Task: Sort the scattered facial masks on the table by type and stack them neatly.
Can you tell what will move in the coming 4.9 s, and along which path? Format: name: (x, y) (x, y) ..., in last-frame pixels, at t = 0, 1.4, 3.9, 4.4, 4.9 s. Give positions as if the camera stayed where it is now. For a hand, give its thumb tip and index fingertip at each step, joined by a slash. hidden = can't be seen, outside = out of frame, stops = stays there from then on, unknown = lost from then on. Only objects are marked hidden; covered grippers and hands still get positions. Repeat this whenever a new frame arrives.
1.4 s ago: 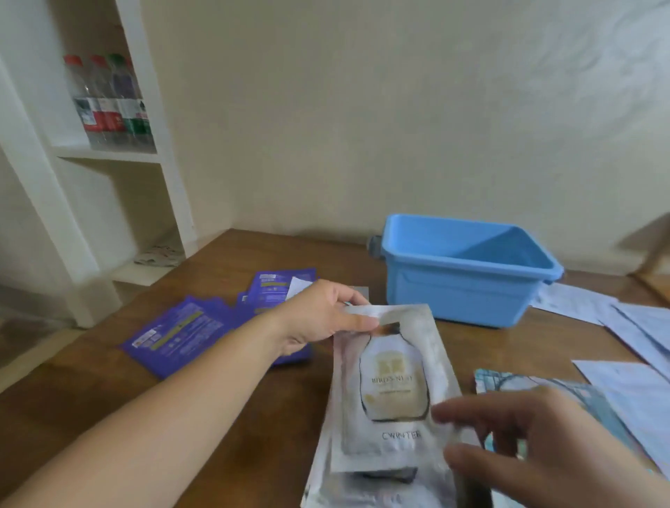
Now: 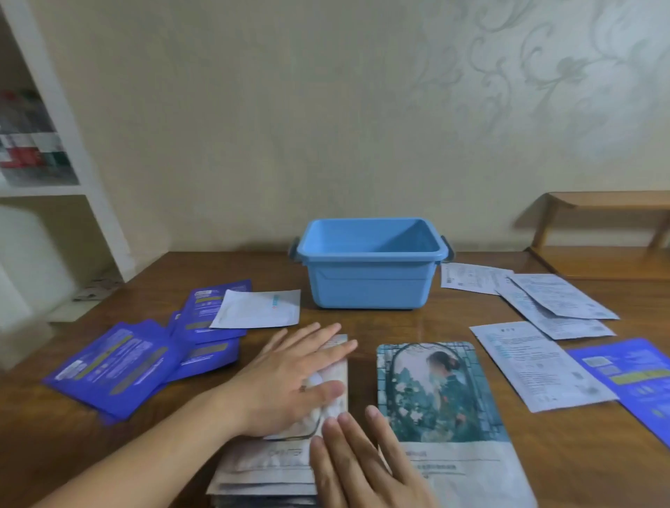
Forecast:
silver mask packet with jar picture: (298, 419) (289, 395) stops
purple mask packet: (633, 382) outside hidden hidden hidden
purple mask packet: (113, 367) (113, 367) (113, 367) (57, 425) outside
left hand: (342, 384)/(358, 340) outside (218, 374)/(213, 336) outside/(35, 431) outside
right hand: (336, 454)/(330, 435) outside (325, 383)/(307, 351) outside/(68, 422) outside

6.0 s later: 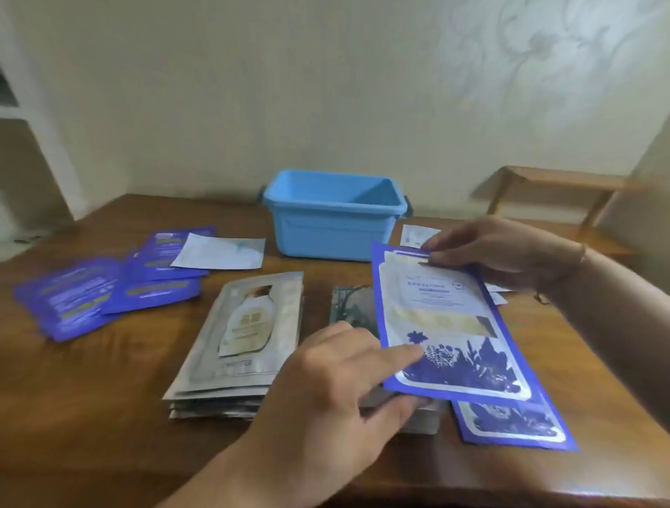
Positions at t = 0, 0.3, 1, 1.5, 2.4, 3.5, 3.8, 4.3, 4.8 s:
purple mask packet: (445, 323) (545, 380) (517, 379) (481, 366) (481, 366) (481, 366) (481, 366) (481, 366) hidden
purple mask packet: (68, 296) (68, 296) (68, 296) (68, 296) outside (100, 331) (278, 272) (534, 359) (511, 376)
left hand: (420, 390)/(415, 340) (490, 426)/(490, 419) (473, 444)/(468, 439) (478, 405)/(471, 395) outside (25, 344)/(43, 328) (236, 360)/(227, 308) (521, 423)/(502, 428) (472, 482)/(475, 471)
right hand: (432, 261)/(422, 256) (503, 321)/(501, 312) (473, 321)/(472, 317) (479, 287)/(476, 284) outside (37, 247)/(44, 229) (280, 201)/(279, 179) (511, 304)/(504, 286) (485, 323)/(482, 313)

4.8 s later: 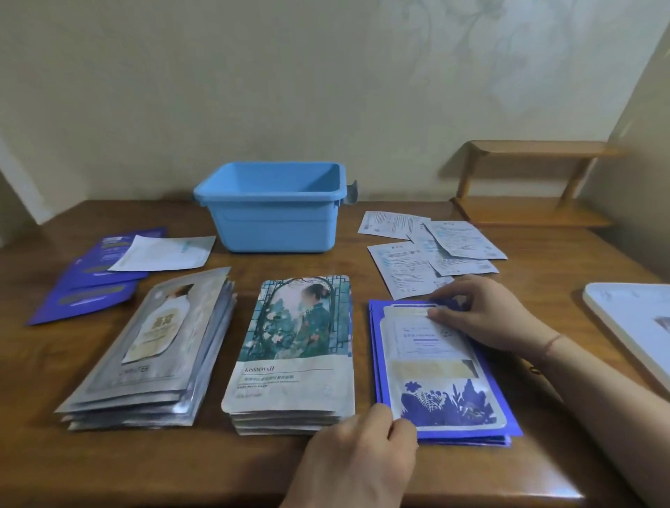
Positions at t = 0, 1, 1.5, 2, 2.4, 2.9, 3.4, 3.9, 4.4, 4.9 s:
purple mask packet: (440, 367) (356, 340) (356, 340) (356, 340) (356, 340) (356, 340) (356, 340) (356, 340) hidden hidden
purple mask packet: (84, 299) (84, 299) outside outside outside outside outside (415, 340) (439, 366) (439, 368)
purple mask packet: (103, 260) (103, 260) (86, 290) (23, 307) (47, 288) stops
white mask sachet: (165, 252) (165, 252) (163, 254) (156, 264) stops
left hand: (388, 483)/(380, 473) (107, 278)/(107, 260) outside/(10, 331) outside outside outside outside (408, 451)/(415, 422) (422, 441)/(419, 458) (403, 442)/(398, 462)
right hand: (427, 309)/(427, 299) (272, 229)/(279, 223) (25, 333)/(45, 306) outside outside outside (10, 261)/outside (429, 262)/(425, 247) (439, 304)/(439, 291) (441, 312)/(438, 302)

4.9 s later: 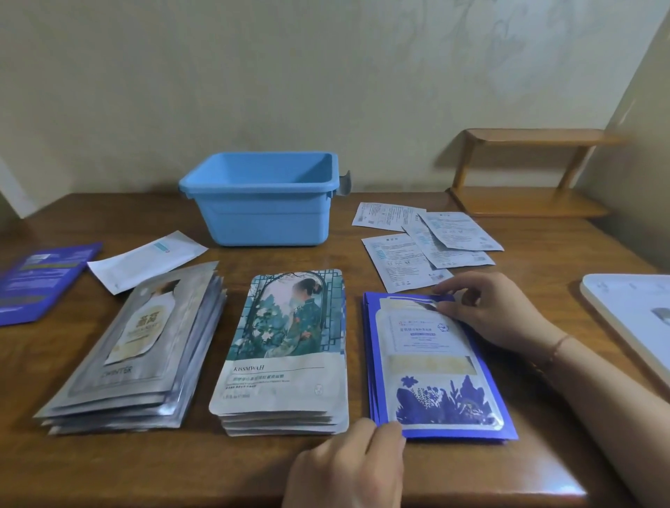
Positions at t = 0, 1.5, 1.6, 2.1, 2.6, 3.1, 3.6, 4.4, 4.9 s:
purple mask packet: (434, 364) hidden hidden hidden (340, 350) (340, 350) hidden hidden hidden
purple mask packet: (37, 281) outside outside (3, 360) (273, 318) (440, 358) (435, 363) (425, 364) (443, 386)
left hand: (397, 442)/(392, 462) outside outside outside (125, 472)/(139, 413) (422, 481)/(413, 416) (405, 407)/(420, 383) (435, 438)/(442, 426) (99, 281)/(131, 255)
right hand: (436, 306)/(434, 295) outside outside outside (265, 240)/(265, 230) (434, 295)/(433, 286) (426, 286)/(434, 283) (408, 332)/(392, 295) (314, 246)/(310, 232)

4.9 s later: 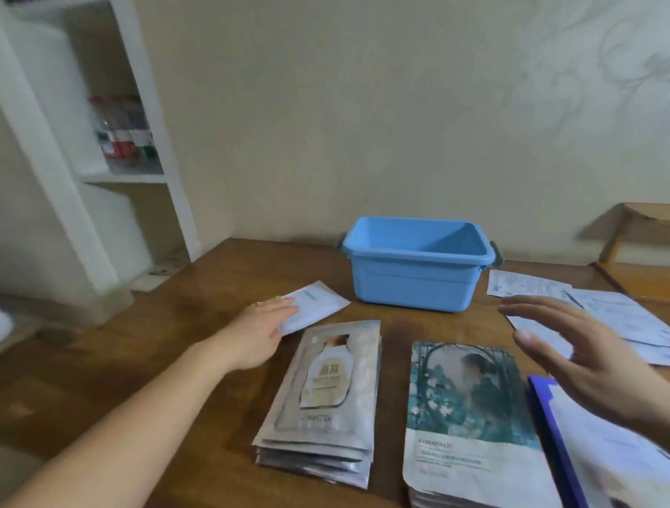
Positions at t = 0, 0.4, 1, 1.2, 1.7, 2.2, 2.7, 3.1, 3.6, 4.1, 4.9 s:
white mask sachet: (311, 306) (255, 341) (209, 395) (216, 385) (234, 368) stops
white mask sachet: (623, 314) (623, 314) (623, 314) (623, 314) (623, 314) (622, 315) outside outside outside outside (212, 382)
left hand: (274, 323)/(295, 302) (247, 379)/(261, 353) (201, 441)/(207, 424) (216, 440)/(219, 419) (238, 411)/(244, 380) outside/(668, 386) outside outside outside (642, 312)/(634, 326) (231, 330)/(229, 332)
right hand: (523, 333)/(495, 312) (326, 309)/(324, 288) (226, 375)/(226, 346) (241, 364)/(234, 339) (288, 314)/(286, 280) (645, 357)/(636, 374) outside outside outside outside (225, 431)/(223, 452)

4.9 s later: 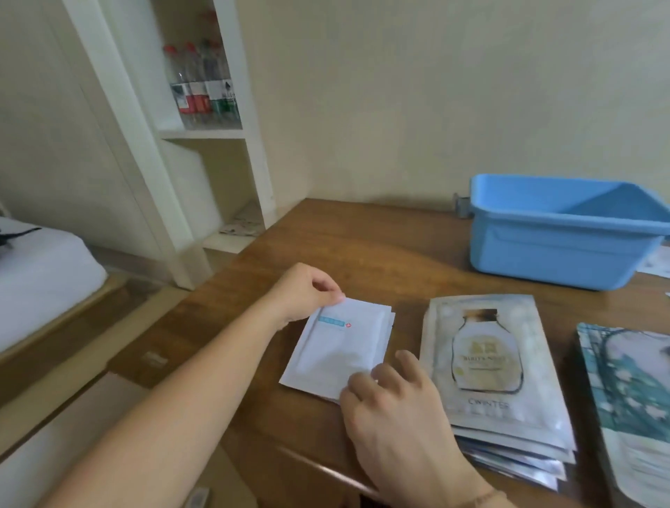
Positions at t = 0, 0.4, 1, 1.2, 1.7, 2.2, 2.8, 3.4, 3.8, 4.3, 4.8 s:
white mask sachet: (338, 349) (341, 351) (364, 343) (364, 343) (364, 343) (364, 343) (364, 343) (364, 343) (364, 343) (364, 343) hidden
white mask sachet: outside outside outside outside outside outside outside (572, 295) (341, 339) (339, 345) (401, 349)
left hand: (342, 295)/(342, 297) (349, 299)/(346, 299) (454, 251)/(459, 245) outside outside outside outside (516, 222)/(513, 222) (343, 284)/(342, 284) (344, 294)/(343, 295) (420, 247)/(424, 248)
right hand: (375, 406)/(374, 427) (380, 407)/(374, 426) outside outside outside outside outside (604, 392)/(606, 363) (386, 386)/(379, 394) (352, 423)/(377, 407) (474, 395)/(468, 399)

